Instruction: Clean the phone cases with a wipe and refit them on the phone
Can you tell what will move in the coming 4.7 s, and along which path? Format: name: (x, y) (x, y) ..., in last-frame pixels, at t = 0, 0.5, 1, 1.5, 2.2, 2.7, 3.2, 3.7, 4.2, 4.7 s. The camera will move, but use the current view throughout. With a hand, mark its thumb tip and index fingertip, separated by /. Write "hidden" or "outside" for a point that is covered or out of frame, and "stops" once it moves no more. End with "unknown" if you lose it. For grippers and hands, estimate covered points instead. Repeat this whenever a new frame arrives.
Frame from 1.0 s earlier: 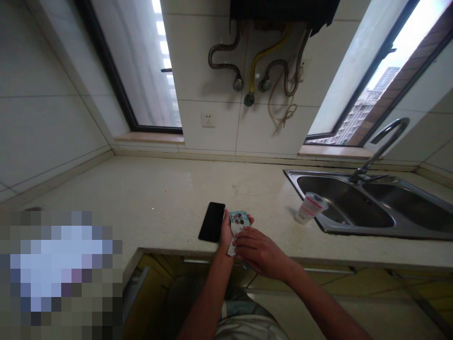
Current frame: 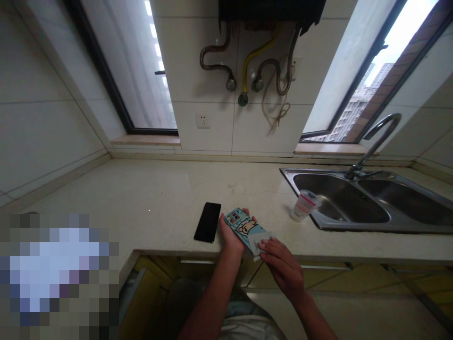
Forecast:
light blue cartoon phone case: (248, 231) (247, 234) (256, 245) (253, 250) (258, 230) (258, 225) stops
white smartphone with black screen: (207, 222) (207, 222) (207, 222) (207, 222) (207, 222) (207, 222) (207, 222) (207, 222) (213, 221) (223, 205)
small white wipe: (258, 244) (260, 237) (255, 220) (239, 220) (265, 231) (283, 239) (284, 233) (279, 236) (276, 233) (273, 227)
left hand: (225, 214)/(238, 210) (227, 212)/(239, 209) (240, 214)/(253, 216) (237, 212)/(251, 215) (242, 209)/(243, 212) (247, 214)/(244, 208) unknown
right hand: (267, 260)/(260, 256) (268, 244)/(266, 240) (256, 224)/(254, 221) (247, 229)/(236, 223) (267, 246)/(266, 232) (279, 242)/(281, 231) (283, 236)/(284, 227) (278, 241)/(277, 231) (278, 236)/(275, 228) (276, 217)/(272, 220)

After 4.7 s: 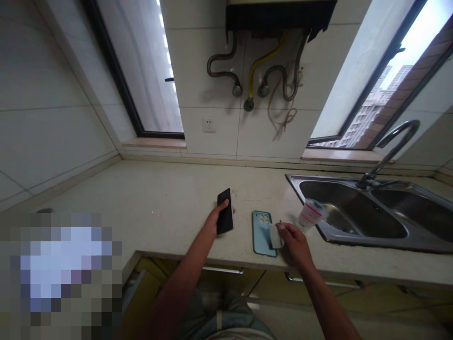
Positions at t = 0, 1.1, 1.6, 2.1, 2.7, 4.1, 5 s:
white smartphone with black screen: (224, 211) (238, 210) (237, 215) (231, 207) (225, 198) (239, 218) (227, 199)
small white wipe: (276, 236) (252, 181) (232, 194) (227, 198) (235, 197) (232, 200) (228, 203)
left hand: (229, 201)/(230, 206) (230, 191)/(250, 204) (231, 192)/(249, 202) unknown
right hand: (279, 226)/(275, 229) (256, 180)/(253, 178) (235, 197)/(229, 194) (229, 216)/(219, 212) (236, 207)/(230, 205) (237, 203)/(227, 198) (230, 215)/(228, 211)

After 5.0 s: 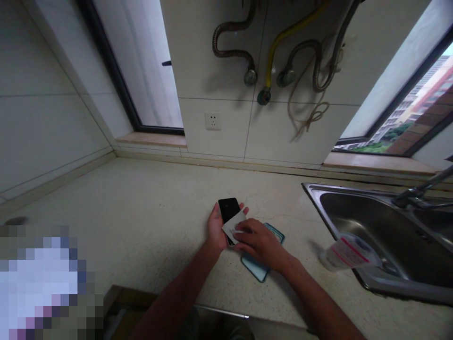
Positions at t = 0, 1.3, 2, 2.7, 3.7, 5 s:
white smartphone with black screen: (232, 220) (237, 218) (250, 247) (250, 248) (250, 253) (248, 255)
small white wipe: (234, 227) (248, 211) (262, 211) (249, 213) (250, 219) (247, 214)
left hand: (219, 204)/(241, 205) (232, 209)/(233, 198) (235, 209)/(262, 220) (232, 207)/(252, 210) (232, 209)/(257, 219) (230, 212)/(266, 230)
right hand: (236, 247)/(234, 238) (257, 217)/(253, 212) (263, 210)/(259, 209) (252, 223)/(244, 216) (252, 222)/(247, 220) (254, 217)/(247, 214)

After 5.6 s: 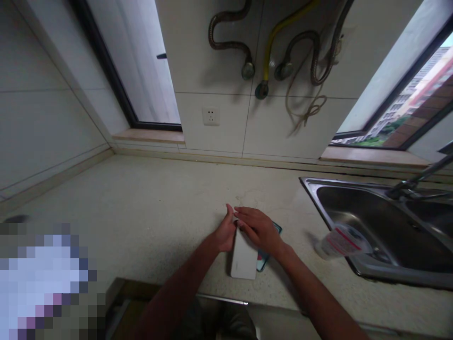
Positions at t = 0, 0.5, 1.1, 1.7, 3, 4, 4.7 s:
white smartphone with black screen: (245, 248) (236, 221) (228, 214) (233, 220) (235, 227) (236, 224) (233, 219)
small white wipe: (236, 215) (228, 227) (243, 223) (245, 221) (241, 222) (244, 214) (248, 238)
left hand: (230, 204)/(259, 221) (219, 199)/(241, 202) (207, 198)/(222, 192) (214, 198)/(229, 197) (228, 202)/(243, 206) (219, 200)/(244, 201) (217, 198)/(241, 198)
right hand: (240, 223)/(232, 215) (233, 247)/(223, 242) (246, 233)/(245, 235) (243, 218)/(241, 215) (236, 222)/(231, 214) (240, 212)/(243, 209) (244, 238)/(244, 242)

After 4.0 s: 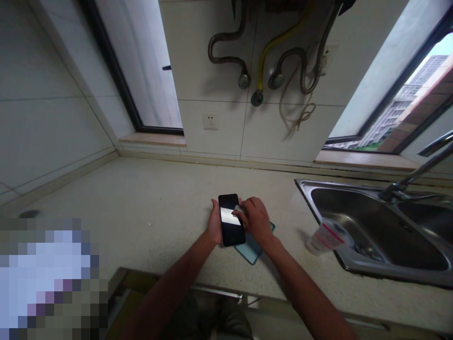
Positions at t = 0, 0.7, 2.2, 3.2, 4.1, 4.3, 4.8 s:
light blue cartoon phone case: (252, 246) (252, 246) (252, 246) (252, 246) (252, 246) (252, 246) (249, 256)
white smartphone with black screen: (231, 220) (229, 216) (236, 226) (230, 220) (241, 233) (252, 237) (266, 249)
small white wipe: (239, 211) (241, 232) (236, 212) (265, 211) (290, 246) stops
left hand: (216, 198)/(239, 199) (214, 196)/(237, 196) (225, 201)/(246, 208) (216, 197)/(240, 201) (231, 206)/(244, 217) (239, 207)/(253, 221) (249, 229)/(244, 229)
right hand: (235, 209)/(238, 206) (238, 233)/(238, 237) (236, 215)/(233, 216) (268, 205)/(265, 203) (254, 245)/(248, 244) (257, 244)/(253, 246) (274, 252)/(271, 252)

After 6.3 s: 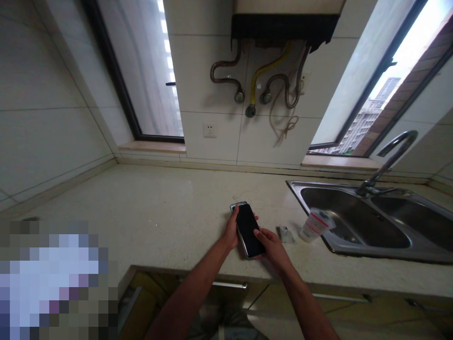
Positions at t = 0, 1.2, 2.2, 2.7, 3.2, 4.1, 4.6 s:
light blue cartoon phone case: (243, 227) (244, 223) (251, 232) (246, 227) (244, 231) (240, 228) (235, 228)
white smartphone with black screen: (250, 230) (253, 237) (251, 227) (245, 224) (245, 226) (237, 227) (232, 228)
left hand: (238, 206)/(253, 214) (232, 202)/(248, 207) (251, 218)/(258, 215) (244, 213)/(252, 212) (249, 216)/(246, 213) (237, 236)/(234, 232) (232, 235)/(230, 233)
right hand: (254, 230)/(251, 234) (259, 234)/(255, 240) (254, 224)/(254, 227) (251, 228)/(254, 240) (256, 239)/(253, 241) (252, 241)/(248, 243) (252, 243)/(248, 243)

